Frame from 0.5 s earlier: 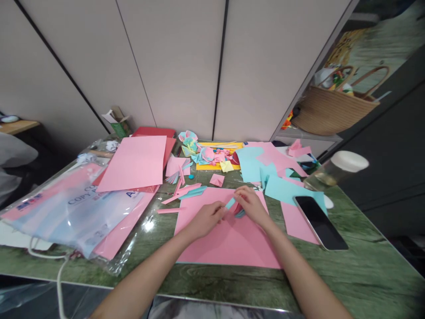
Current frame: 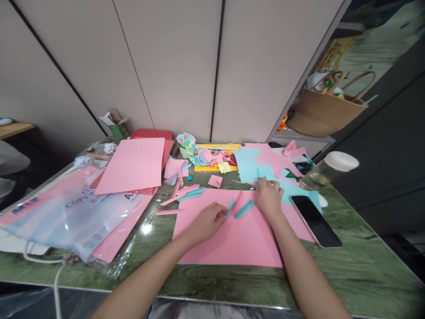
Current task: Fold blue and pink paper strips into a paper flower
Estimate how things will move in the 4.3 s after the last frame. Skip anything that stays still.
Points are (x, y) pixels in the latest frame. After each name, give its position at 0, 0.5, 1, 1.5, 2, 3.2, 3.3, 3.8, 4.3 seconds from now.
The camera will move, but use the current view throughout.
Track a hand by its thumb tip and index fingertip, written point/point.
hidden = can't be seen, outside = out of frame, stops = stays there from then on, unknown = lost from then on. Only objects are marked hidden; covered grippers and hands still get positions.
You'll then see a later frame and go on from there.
blue paper strip with pointed ends: (193, 193) (193, 193) (197, 192) (201, 192) (198, 188) (214, 187) (216, 186) (239, 188) (247, 185)
narrow blue paper strip: hidden hidden (248, 178) (227, 186) (222, 192) hidden hidden hidden hidden
folded pink paper strip: (184, 191) (184, 191) (184, 191) (184, 191) (184, 191) (184, 191) (184, 191) (184, 191) (199, 186)
left hand: (225, 217)/(230, 213) (186, 193)/(188, 188) (186, 196)/(188, 197) (192, 199)/(192, 198) (193, 193)/(193, 191) (206, 193)/(206, 195) (209, 195)/(208, 197) (219, 209)/(224, 203) (202, 192)/(206, 185)
right hand: (258, 185)/(259, 179) (262, 179)/(263, 182) (253, 183)/(252, 187) (236, 195)/(237, 196) (237, 201)/(233, 202) (261, 179)/(273, 170) (255, 182)/(261, 173) (248, 185)/(249, 193) (256, 181)/(259, 191)

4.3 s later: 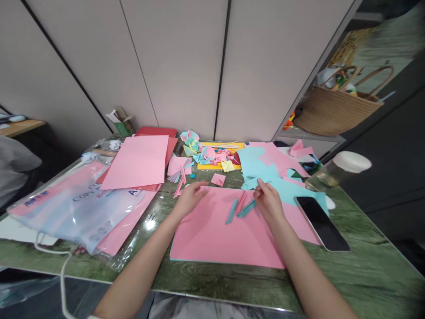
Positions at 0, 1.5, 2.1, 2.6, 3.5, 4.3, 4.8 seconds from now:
blue paper strip with pointed ends: (250, 184) (250, 185) (254, 183) (239, 193) (231, 201) (230, 205) (226, 207)
folded pink paper strip: (201, 184) (208, 209) (208, 209) (208, 209) (208, 209) hidden hidden
folded pink paper strip: (179, 186) (176, 171) (187, 173) (189, 172) (194, 205) (199, 192) (199, 192)
left hand: (205, 190)/(208, 184) (175, 177)/(173, 172) (191, 178)/(191, 171) (189, 177)/(189, 179) (189, 224)/(191, 212) (222, 200)/(221, 191) (224, 203)/(226, 202)
right hand: (260, 180)/(263, 190) (258, 181)/(264, 191) (264, 179)/(268, 189) (243, 189)/(244, 194) (234, 196)/(235, 201) (231, 200)/(232, 206) (227, 203)/(231, 208)

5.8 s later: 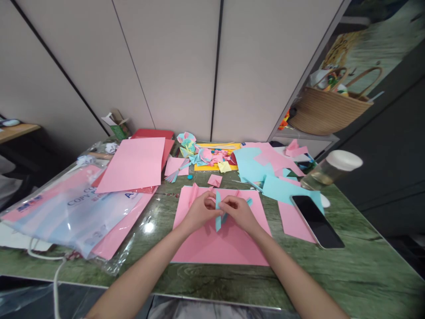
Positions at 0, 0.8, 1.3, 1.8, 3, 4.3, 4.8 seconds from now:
blue paper strip with pointed ends: (218, 211) (212, 197) (212, 197) (212, 196) (176, 174) (209, 194) (213, 198)
narrow blue paper strip: (253, 183) (253, 183) (253, 183) (253, 183) (252, 184) (231, 183) (221, 211)
left hand: (223, 213)/(218, 200) (203, 186)/(205, 188) (206, 189)/(207, 192) (211, 194)/(211, 190) (174, 172)/(174, 171) (210, 192)/(211, 189) (216, 199)/(217, 198)
right hand: (221, 204)/(223, 210) (220, 206)/(216, 204) (222, 207)/(218, 199) (221, 210)/(219, 200) (266, 178)/(266, 177) (240, 191)/(238, 194) (224, 205)/(220, 208)

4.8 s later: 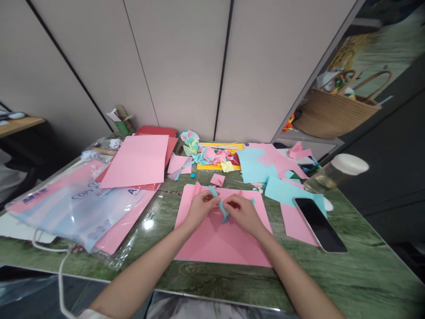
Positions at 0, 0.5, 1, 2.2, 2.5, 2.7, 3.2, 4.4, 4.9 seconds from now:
blue paper strip with pointed ends: (216, 198) (217, 198) (219, 200) (220, 199) (219, 199) (219, 199) (221, 206) (224, 207) (225, 208)
left hand: (220, 198)/(220, 197) (220, 197)/(220, 197) (220, 198)/(221, 195) (222, 201)/(224, 190) (220, 198)/(224, 190) (220, 198)/(224, 191) (224, 203)/(228, 200) stops

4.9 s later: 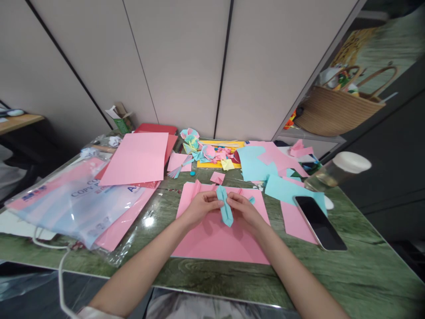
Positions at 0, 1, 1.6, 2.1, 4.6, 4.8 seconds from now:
blue paper strip with pointed ends: (224, 206) (222, 205) (224, 204) (222, 205) (231, 222) (231, 220)
left hand: (224, 204)/(227, 199) (223, 203)/(225, 202) (223, 200)/(227, 198) (223, 201)/(221, 200) (233, 226)/(224, 233) (232, 225)/(224, 232)
right hand: (227, 200)/(229, 204) (227, 201)/(227, 205) (229, 200)/(228, 205) (227, 203)/(225, 206) (313, 242)/(297, 225) (282, 186)/(281, 174)

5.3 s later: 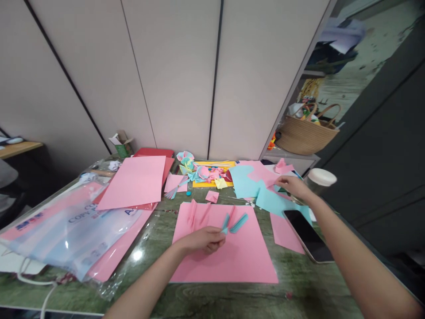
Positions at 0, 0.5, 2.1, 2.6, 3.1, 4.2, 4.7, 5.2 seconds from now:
blue paper strip with pointed ends: (224, 231) (224, 229) (205, 209) (188, 199) (220, 224) (230, 227) (235, 222) (250, 225)
bunch of blue and pink paper sheets: (281, 212) (275, 184) (266, 171) (257, 177) (252, 178) stops
left hand: (226, 235)/(220, 244) (226, 234)/(219, 244) (213, 215)/(210, 217) (187, 194)/(190, 203) (220, 220)/(216, 230) (230, 232)/(224, 246) (219, 222)/(224, 221) (191, 211)/(188, 210)
right hand: (276, 186)/(275, 187) (284, 171)/(284, 171) (276, 161)/(275, 162) (255, 184)/(254, 185) (227, 214)/(225, 217) (231, 226)/(237, 233) (241, 219)/(244, 223) (248, 208)/(253, 214)

